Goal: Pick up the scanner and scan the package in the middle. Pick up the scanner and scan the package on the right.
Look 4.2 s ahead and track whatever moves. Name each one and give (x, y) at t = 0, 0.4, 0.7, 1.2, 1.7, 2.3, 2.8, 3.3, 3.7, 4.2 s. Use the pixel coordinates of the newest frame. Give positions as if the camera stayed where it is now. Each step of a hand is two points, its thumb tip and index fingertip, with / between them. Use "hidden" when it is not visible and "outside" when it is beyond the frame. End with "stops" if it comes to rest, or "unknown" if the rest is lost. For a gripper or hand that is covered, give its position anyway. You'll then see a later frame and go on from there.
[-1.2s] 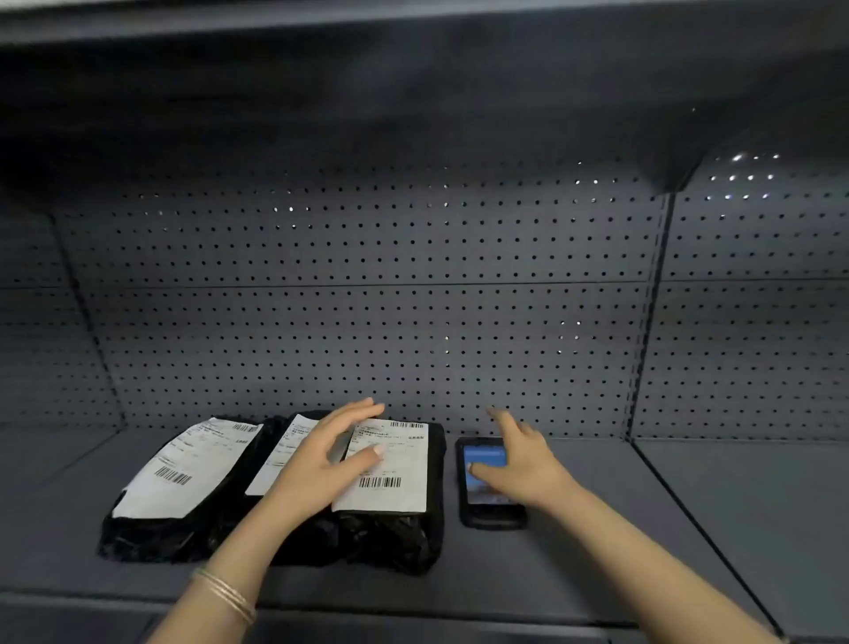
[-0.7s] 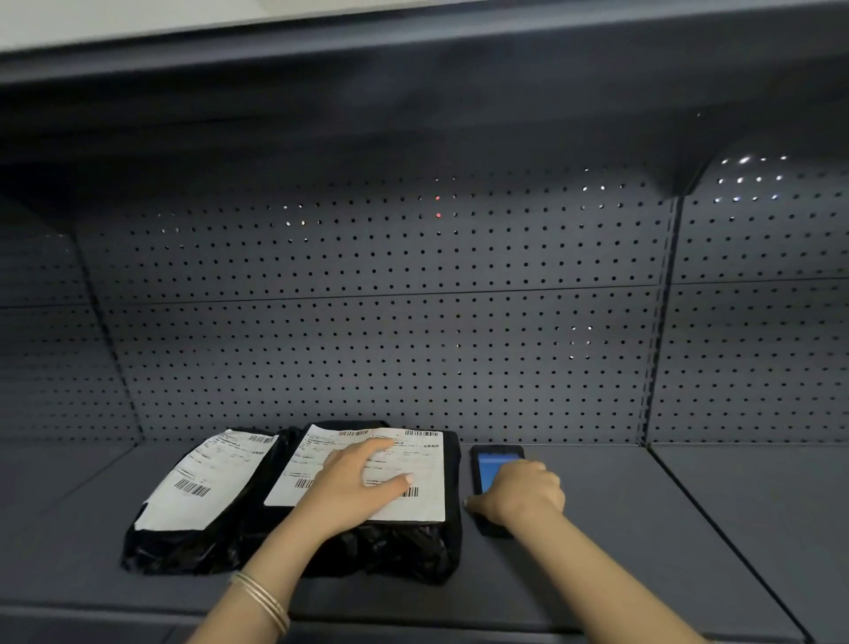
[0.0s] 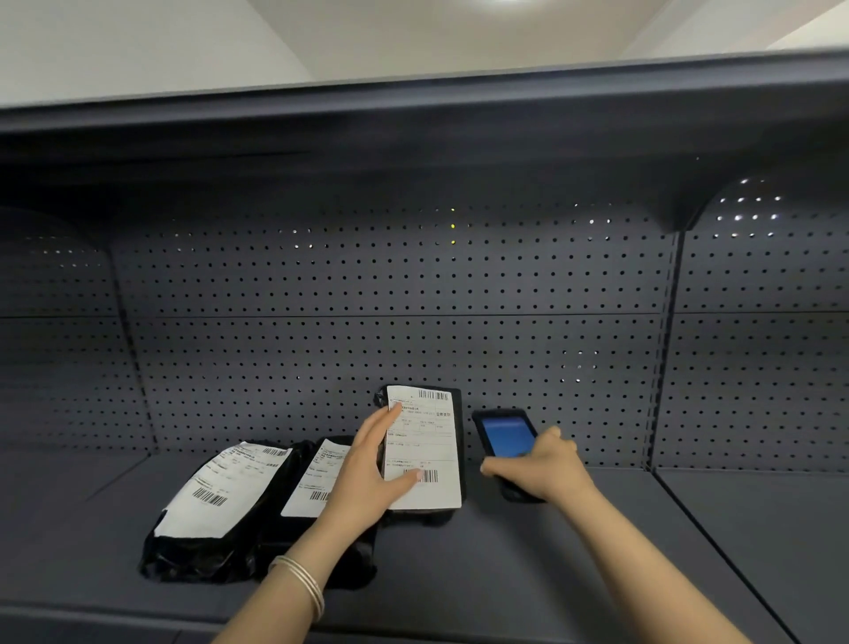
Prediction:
black handheld scanner with blue screen: (512, 454) (492, 478) (496, 486) (501, 497) (503, 480) (417, 490) (310, 495) (324, 474) (310, 477) (307, 501)
black package with white label: (422, 453) (421, 461) (421, 462) (421, 463) (437, 477) (423, 495) stops
long black package with white label: (328, 507) (328, 507) (328, 507) (328, 507) (328, 507) (327, 510) (335, 511) (323, 502) (307, 474) (304, 478)
left hand: (421, 474)/(403, 407) (417, 487)/(401, 413) (413, 491)/(402, 418) (412, 493)/(403, 420) (425, 490)/(409, 429) (325, 467)/(325, 429) (317, 458)/(322, 445) (306, 443)/(313, 428) (285, 447)/(292, 423) (279, 456)/(285, 430)
right hand: (485, 470)/(538, 448) (462, 509)/(508, 470) (461, 514)/(513, 480) (464, 525)/(516, 495) (466, 504)/(515, 468) (379, 515)/(430, 454) (284, 516)/(355, 467) (295, 505)/(363, 475) (279, 519)/(357, 477) (272, 543)/(367, 483)

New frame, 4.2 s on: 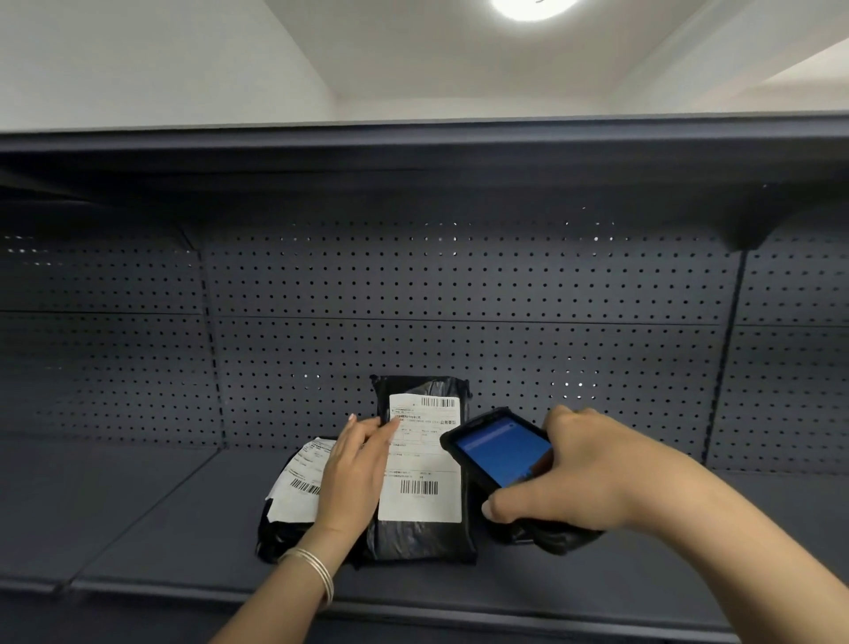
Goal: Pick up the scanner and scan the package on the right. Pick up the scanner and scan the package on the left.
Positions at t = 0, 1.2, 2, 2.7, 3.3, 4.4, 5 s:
black handheld scanner with blue screen: (517, 473) (493, 447) (368, 471) (393, 433) (427, 459) (439, 458) (607, 466)
long black package with white label: (422, 467) (439, 491) stops
black package with curved white label: (305, 498) (305, 498) (325, 500) (348, 439) (351, 445) (345, 482) (355, 482)
left hand: (386, 447)/(389, 424) (413, 441)/(420, 441) (318, 456)/(308, 472) (335, 410)/(326, 414) (338, 420)/(328, 416) (361, 452)/(358, 422) (522, 439)/(513, 409)
right hand: (480, 510)/(537, 464) (460, 474)/(508, 448) (332, 498)/(389, 471) (359, 464)/(418, 427) (386, 497)/(448, 451) (407, 489)/(458, 458) (581, 489)/(621, 465)

